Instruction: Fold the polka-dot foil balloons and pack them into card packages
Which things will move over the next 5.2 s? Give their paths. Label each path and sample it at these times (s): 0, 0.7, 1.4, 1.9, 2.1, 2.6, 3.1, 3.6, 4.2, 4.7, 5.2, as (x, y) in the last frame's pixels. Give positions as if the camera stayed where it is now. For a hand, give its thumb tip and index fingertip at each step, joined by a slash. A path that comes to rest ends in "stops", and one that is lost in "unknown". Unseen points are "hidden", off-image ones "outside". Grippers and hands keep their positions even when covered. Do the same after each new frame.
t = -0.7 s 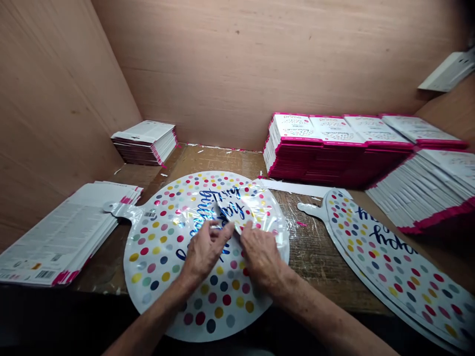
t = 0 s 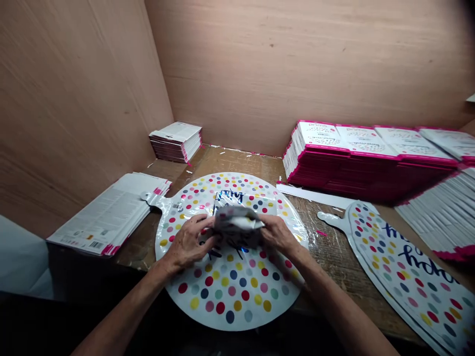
polka-dot foil birthday balloon: (240, 218) (229, 226) (229, 216) (233, 220) (233, 229) (250, 256) (254, 255) (270, 262) (256, 240) (248, 241) (252, 243)
white and pink card package: (104, 213) (104, 213) (104, 213) (104, 213) (104, 213) (109, 211) (111, 208) (225, 218) (224, 202) (225, 192) (231, 194)
left hand: (212, 233)/(217, 221) (207, 221)/(220, 218) (211, 216)/(205, 212) (227, 222)/(218, 204) (215, 211)/(210, 203) (141, 213)/(132, 211) (132, 207)/(124, 216) (198, 228)/(210, 228) (224, 229)/(229, 231) (222, 212)/(224, 217) (227, 213)/(229, 220)
right hand: (255, 223)/(250, 228) (227, 251)/(217, 242) (241, 208)/(246, 217) (229, 211)/(231, 204) (229, 218)/(231, 212) (245, 234)/(252, 240) (248, 234)/(247, 239) (269, 240)/(270, 245) (250, 223)/(246, 209) (247, 224)/(248, 205) (246, 223)/(250, 216)

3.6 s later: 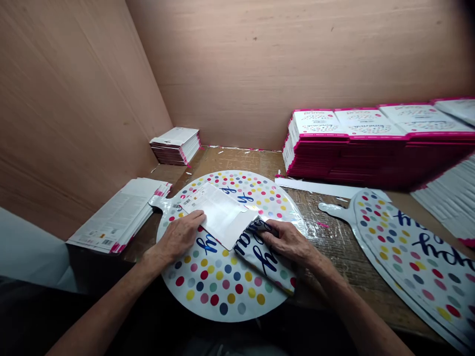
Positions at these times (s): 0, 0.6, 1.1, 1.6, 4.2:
polka-dot foil birthday balloon: (266, 255) (252, 235) (245, 236) (250, 238) (233, 217)
white and pink card package: (221, 215) (219, 199) (218, 189) (223, 191) (228, 203)
left hand: (195, 225)/(207, 226) (221, 226)/(227, 227) (218, 209)/(221, 214) (222, 210)/(225, 217) (217, 196)/(241, 194)
right hand: (263, 234)/(266, 239) (247, 219)/(242, 205) (244, 220)/(245, 201) (243, 219)/(247, 212) (235, 230)/(226, 219)

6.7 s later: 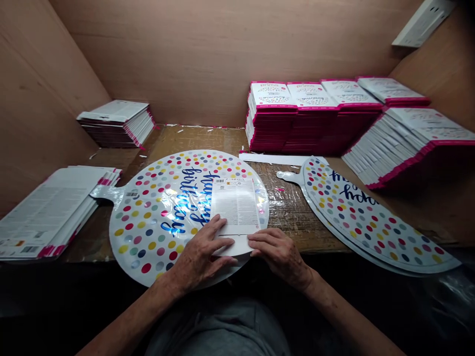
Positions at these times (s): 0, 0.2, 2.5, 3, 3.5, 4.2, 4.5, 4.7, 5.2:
polka-dot foil birthday balloon: (189, 211) (189, 211) (189, 211) (210, 207) (209, 207) (209, 207) (203, 206) (195, 214) (216, 212)
white and pink card package: (235, 208) (230, 205) (109, 110) stops
left hand: (232, 257)/(232, 244) (225, 223)/(221, 230) (119, 216)/(108, 232) (143, 227)/(144, 225) (86, 206)/(95, 206) (126, 196)/(130, 202) (123, 195)/(123, 201) (118, 191)/(111, 197) (198, 232)/(180, 238)
right hand: (251, 251)/(247, 246) (251, 233)/(250, 226) (163, 207)/(173, 218) (116, 211)/(118, 210) (128, 203)/(128, 201) (135, 194)/(136, 201) (144, 186)/(144, 190) (185, 179)/(187, 185) (224, 182)/(224, 171)

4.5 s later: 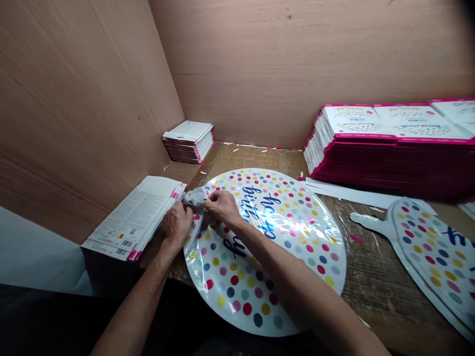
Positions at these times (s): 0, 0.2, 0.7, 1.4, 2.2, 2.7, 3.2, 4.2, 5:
polka-dot foil birthday balloon: (261, 237) (252, 243) (276, 248) (273, 242) (269, 195) (267, 195) (269, 213) (251, 216) (258, 244)
left hand: (189, 208)/(187, 211) (186, 204)/(179, 207) (258, 268)/(237, 269) unknown
right hand: (209, 204)/(207, 207) (247, 204)/(248, 210) (289, 215)/(288, 201) (320, 259)/(299, 243) (309, 196)/(307, 203) (289, 212)/(277, 204) (267, 255)/(268, 232) (253, 219)/(255, 203) (283, 253)/(271, 248)

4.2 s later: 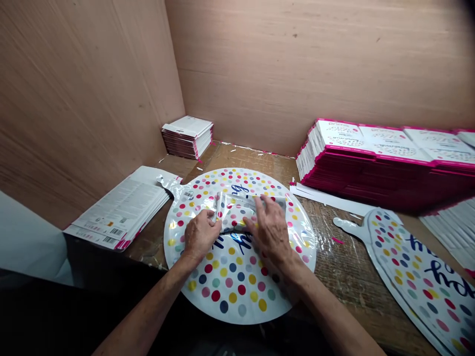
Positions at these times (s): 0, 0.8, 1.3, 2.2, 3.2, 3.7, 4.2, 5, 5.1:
polka-dot foil birthday balloon: (245, 213) (250, 240) (250, 221) (251, 238) (246, 229) (259, 257) (261, 257) (276, 265) (280, 270)
white and pink card package: (119, 206) (119, 206) (119, 206) (119, 206) (119, 206) (121, 207) (176, 202) (238, 197) (240, 207)
left hand: (220, 221)/(214, 214) (219, 248)/(228, 249) (223, 222)/(215, 217) (223, 237)/(250, 228) (237, 214)/(227, 207) (168, 210)/(162, 206) unknown
right hand: (247, 216)/(250, 201) (272, 249)/(261, 244) (236, 233)/(233, 217) (268, 256)/(255, 248) (246, 218)/(248, 213) (251, 233)/(261, 241) (259, 235)/(268, 243) (266, 245)/(278, 252) (269, 250)/(282, 257)

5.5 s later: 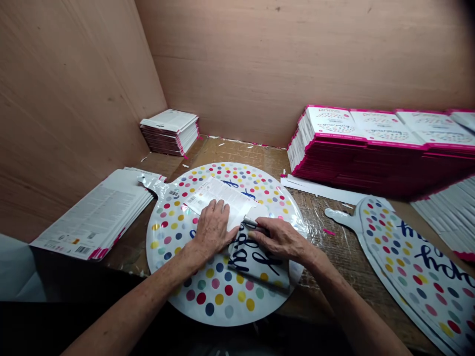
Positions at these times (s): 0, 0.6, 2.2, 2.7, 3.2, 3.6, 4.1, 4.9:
polka-dot foil birthday balloon: (260, 255) (247, 238) (247, 239) (239, 253) (236, 237) hidden hidden hidden
white and pink card package: (220, 202) (209, 193) hidden hidden (234, 221) (263, 238) (268, 244) (285, 251)
left hand: (235, 224)/(230, 211) (213, 216)/(216, 222) unknown
right hand: (251, 234)/(262, 239) (244, 221)/(243, 203) (246, 267)/(257, 231) (242, 279)/(227, 260) (235, 277)/(222, 258) (265, 299)/(257, 295) (264, 268)/(264, 269) (287, 316)/(280, 298)

